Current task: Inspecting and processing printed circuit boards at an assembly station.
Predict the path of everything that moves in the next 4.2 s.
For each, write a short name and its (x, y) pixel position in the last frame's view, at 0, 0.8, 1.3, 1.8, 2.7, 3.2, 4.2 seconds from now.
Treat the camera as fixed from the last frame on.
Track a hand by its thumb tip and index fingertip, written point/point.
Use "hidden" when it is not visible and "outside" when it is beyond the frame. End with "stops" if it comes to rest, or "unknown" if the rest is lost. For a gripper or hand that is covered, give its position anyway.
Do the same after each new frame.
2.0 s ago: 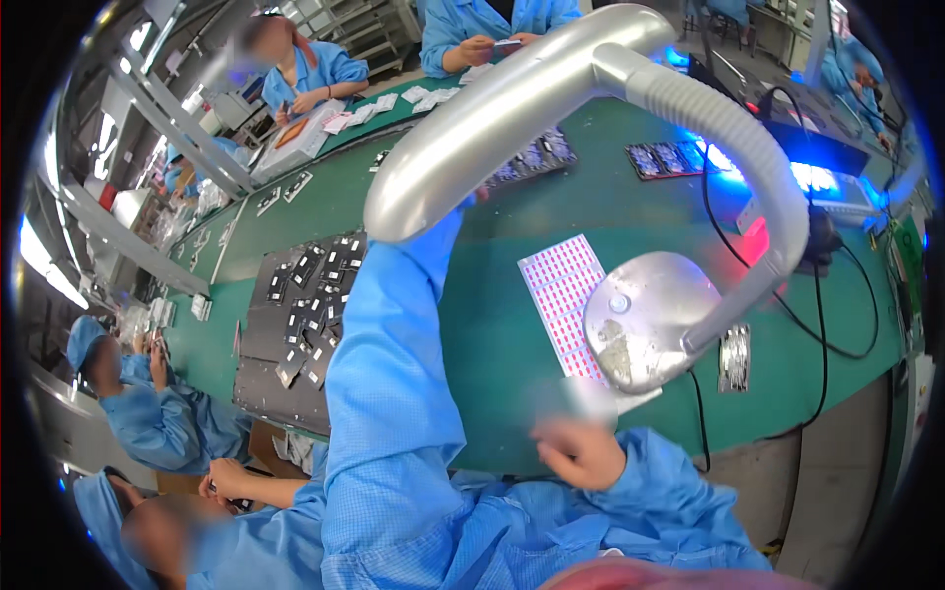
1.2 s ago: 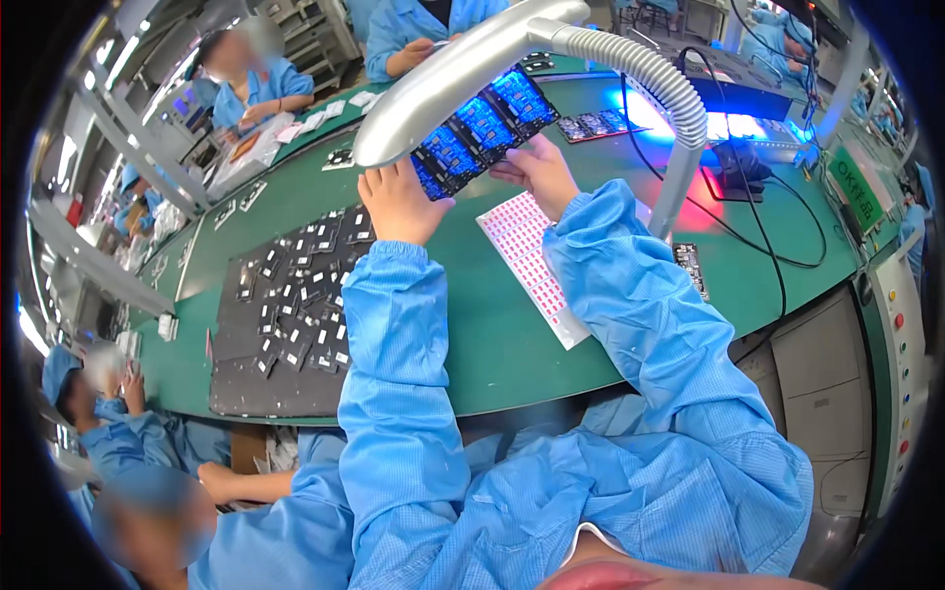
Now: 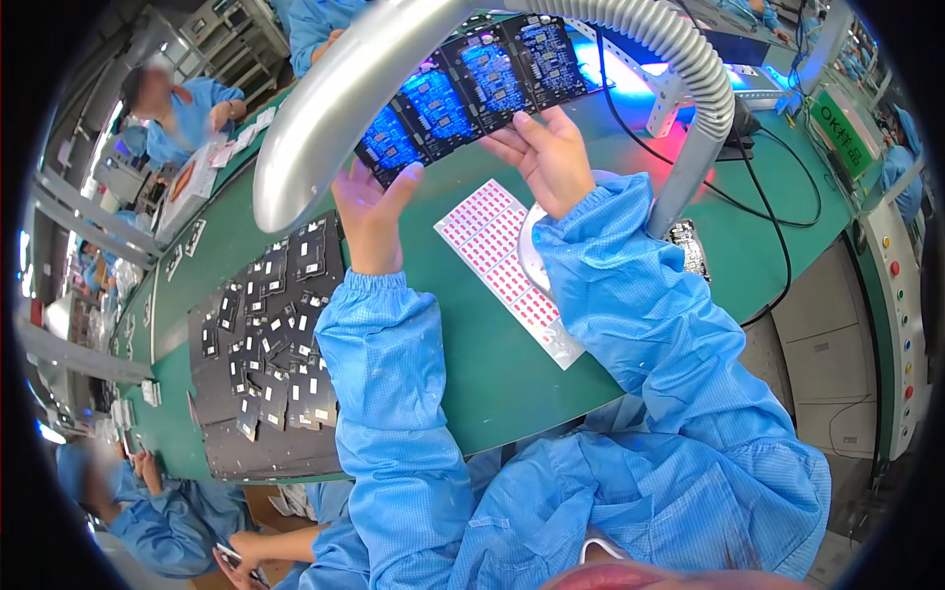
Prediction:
black circuit board panel: (467, 91) (445, 139) (482, 309) (506, 364) (508, 380) (469, 388) (458, 424)
left hand: (420, 169)/(354, 128) (406, 202)/(353, 190) (439, 380)/(363, 363) (455, 427)/(364, 427) (425, 428)/(345, 447) (381, 428)/(305, 423) (372, 430)/(331, 442)
right hand: (521, 114)/(512, 101) (509, 149)/(502, 141) (640, 288)/(616, 223) (623, 334)/(616, 252) (604, 369)/(605, 271) (588, 375)/(572, 315) (565, 379)/(551, 353)

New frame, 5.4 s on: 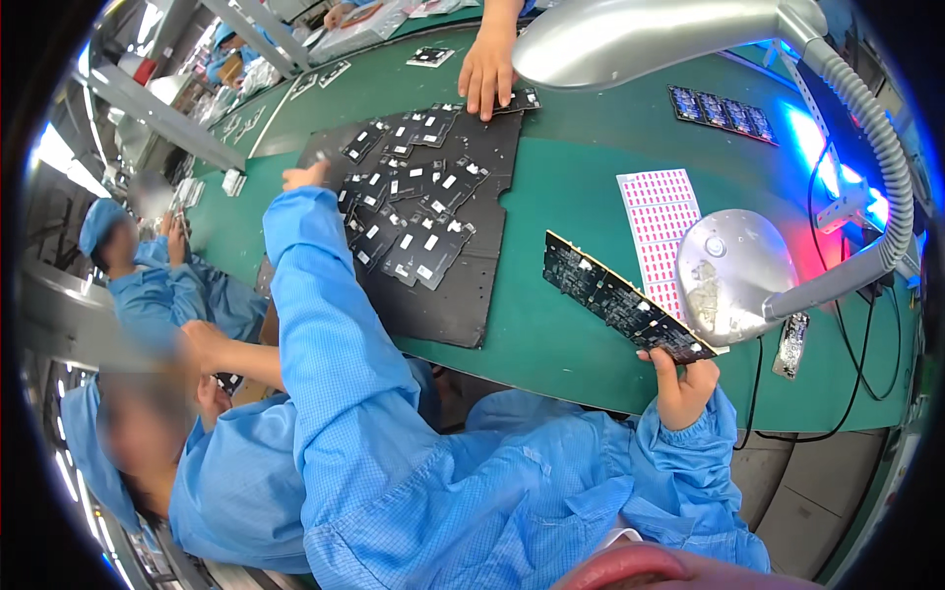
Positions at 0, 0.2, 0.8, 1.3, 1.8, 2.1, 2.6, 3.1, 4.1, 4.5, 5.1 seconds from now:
black circuit board panel: (623, 302) (620, 300) (677, 330) (648, 365) (646, 377) (645, 369) (711, 368) (716, 411) (487, 136) hidden hidden
small black circuit board: hidden hidden hidden (333, 115) (340, 139) hidden hidden hidden hidden hidden hidden
small black circuit board: hidden hidden hidden hidden hidden hidden hidden hidden (418, 315) (463, 70) (314, 162)
left hand: (324, 156)/(287, 174) (309, 128)/(292, 135) (635, 337)/(648, 308) (345, 128)/(347, 134) (318, 131)/(279, 134) (318, 119)/(309, 123) (680, 393)/(707, 350) (667, 424)/(718, 400) (443, 336)/(428, 278) (480, 106)/(422, 72) (341, 173)/(295, 173)
right hand: (656, 351)/(656, 347) (657, 352)/(657, 347) (696, 365)/(700, 350) (643, 399)/(653, 394) (651, 403)/(657, 400) (646, 401)/(659, 390) (694, 411)/(728, 363) (725, 412)/(723, 385) (481, 147)/(507, 131) (507, 187)/(503, 148) (602, 383)/(593, 363)

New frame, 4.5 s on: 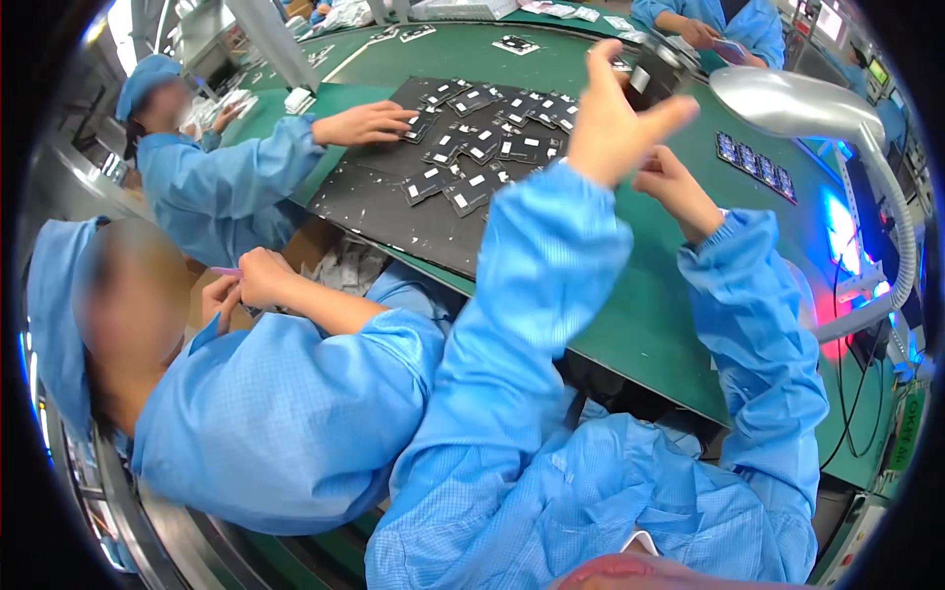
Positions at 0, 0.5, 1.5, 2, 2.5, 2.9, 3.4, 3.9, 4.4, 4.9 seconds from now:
black circuit board panel: (756, 165) (756, 165) (702, 139) (773, 169) (752, 132) (770, 166) (777, 165) (769, 157) (751, 150) (748, 127)
small black circuit board: (654, 77) (411, 105) hidden hidden hidden hidden hidden hidden hidden hidden
left hand: (668, 107)/(608, 61) (436, 125)/(386, 110) (693, 151)/(701, 135) (726, 135)/(727, 122) (705, 140)/(704, 125) (767, 197)/(763, 175) (791, 213)/(788, 191) (807, 206)/(797, 182) (785, 213)/(770, 190) (798, 226)/(785, 209)
right hand: (626, 181)/(623, 151) (670, 367)/(667, 347) (634, 385)/(636, 368) (641, 383)/(641, 368) (651, 379)/(648, 359) (656, 379)/(650, 361) (660, 384)/(651, 364) (677, 376)/(671, 351) (678, 365)/(671, 337) (676, 357)/(670, 332)

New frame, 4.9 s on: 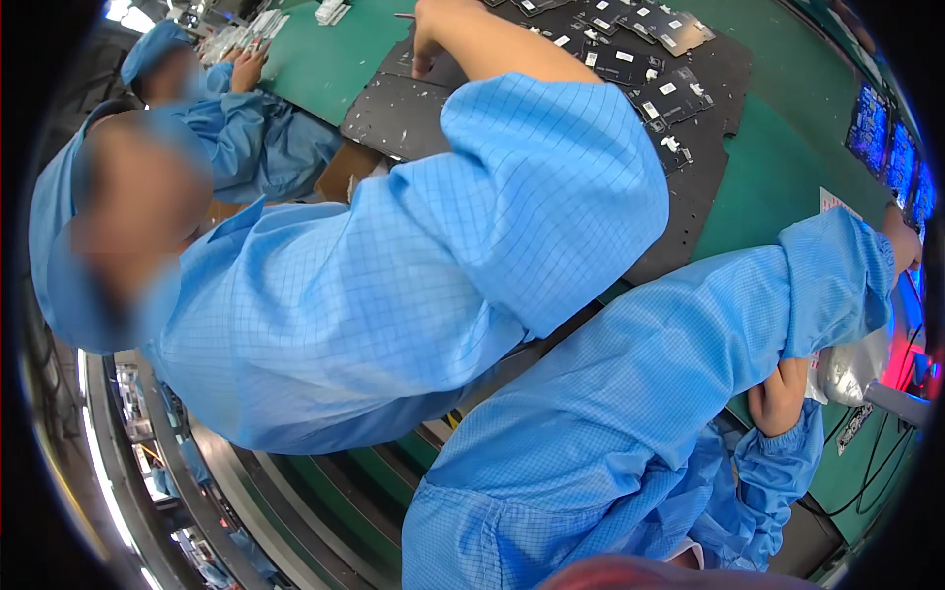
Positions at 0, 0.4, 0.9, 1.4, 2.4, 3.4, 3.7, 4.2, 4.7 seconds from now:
black circuit board panel: (896, 159) (883, 188) (838, 168) (804, 235) (814, 297) (816, 311) (782, 306) (777, 325) (799, 308)
left hand: (905, 293)/(900, 265) (888, 273)/(881, 248) (856, 262)/(844, 232) (821, 311)/(826, 277) (775, 384)/(793, 326) (765, 308)/(763, 237) (741, 284)/(728, 243) (765, 298)/(735, 251) (752, 293)/(736, 215)
right hand: (763, 382)/(770, 354) (766, 367)/(770, 338) (776, 350)/(772, 336) (829, 361)/(831, 332) (832, 383)/(829, 366) (844, 376)/(856, 361) (804, 350)/(847, 333) (800, 360)/(838, 349) (825, 381)/(843, 353)

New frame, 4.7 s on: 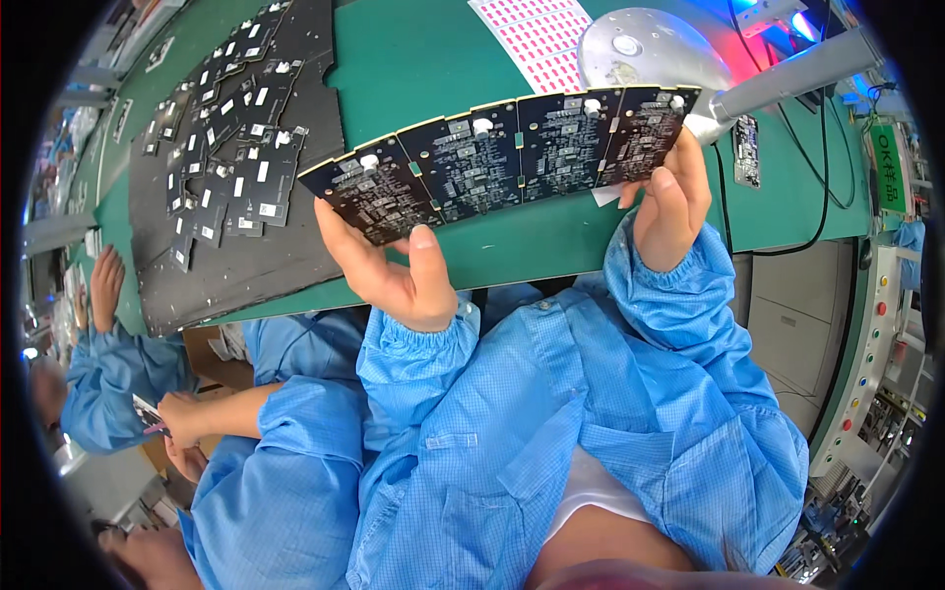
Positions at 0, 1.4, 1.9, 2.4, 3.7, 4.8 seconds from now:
black circuit board panel: (509, 155) (551, 187) (539, 208) (614, 135) (568, 180) (618, 189)
small black circuit board: hidden (123, 188) (153, 184) hidden (137, 194) hidden
left hand: (417, 227)/(315, 189) (137, 171)/(121, 193) (157, 173)/(132, 206) (73, 146)/(83, 106) (199, 82)/(163, 92) (89, 132)/(77, 152)
right hand: (661, 172)/(659, 111) (669, 189)/(656, 170) (656, 194)/(639, 174) (721, 174)/(706, 143) (614, 207)/(627, 193) (653, 219)/(665, 203)

